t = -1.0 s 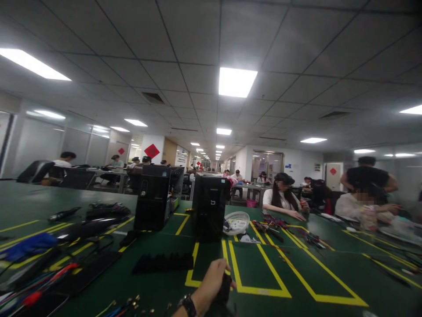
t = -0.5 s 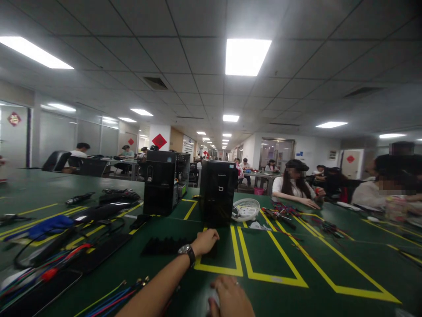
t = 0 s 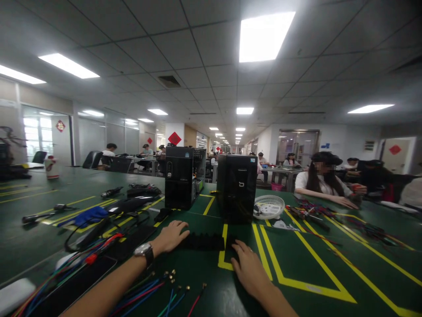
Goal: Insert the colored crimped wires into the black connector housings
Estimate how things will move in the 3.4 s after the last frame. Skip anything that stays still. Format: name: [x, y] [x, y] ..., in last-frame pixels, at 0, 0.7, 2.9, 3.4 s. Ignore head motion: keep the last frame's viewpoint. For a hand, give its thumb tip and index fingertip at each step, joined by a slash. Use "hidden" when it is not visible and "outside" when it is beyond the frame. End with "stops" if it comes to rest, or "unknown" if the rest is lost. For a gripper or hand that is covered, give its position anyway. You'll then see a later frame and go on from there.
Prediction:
black connector housing: [183, 240] [276, 253] [298, 265] [300, 290]
black connector housing: [194, 240] [287, 257] [313, 268] [313, 268]
black connector housing: [206, 241] [300, 260] [336, 276] [336, 276]
black connector housing: [218, 242] [315, 265] [364, 284] [364, 284]
black connector housing: [231, 247] [330, 272] [410, 302] [410, 302]
bunch of colored crimped wires: [150, 298] [150, 298] hidden outside
left hand: [190, 231]/[190, 228] [276, 250]/[270, 245] [294, 275]/[288, 251] [303, 311]/[292, 271]
right hand: [235, 258]/[231, 246] [334, 288]/[328, 268] unknown

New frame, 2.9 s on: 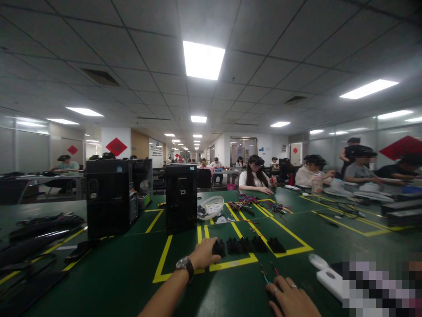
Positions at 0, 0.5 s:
black connector housing: [219, 247] [215, 266]
left hand: [220, 257]/[219, 239] [220, 282]/[217, 254]

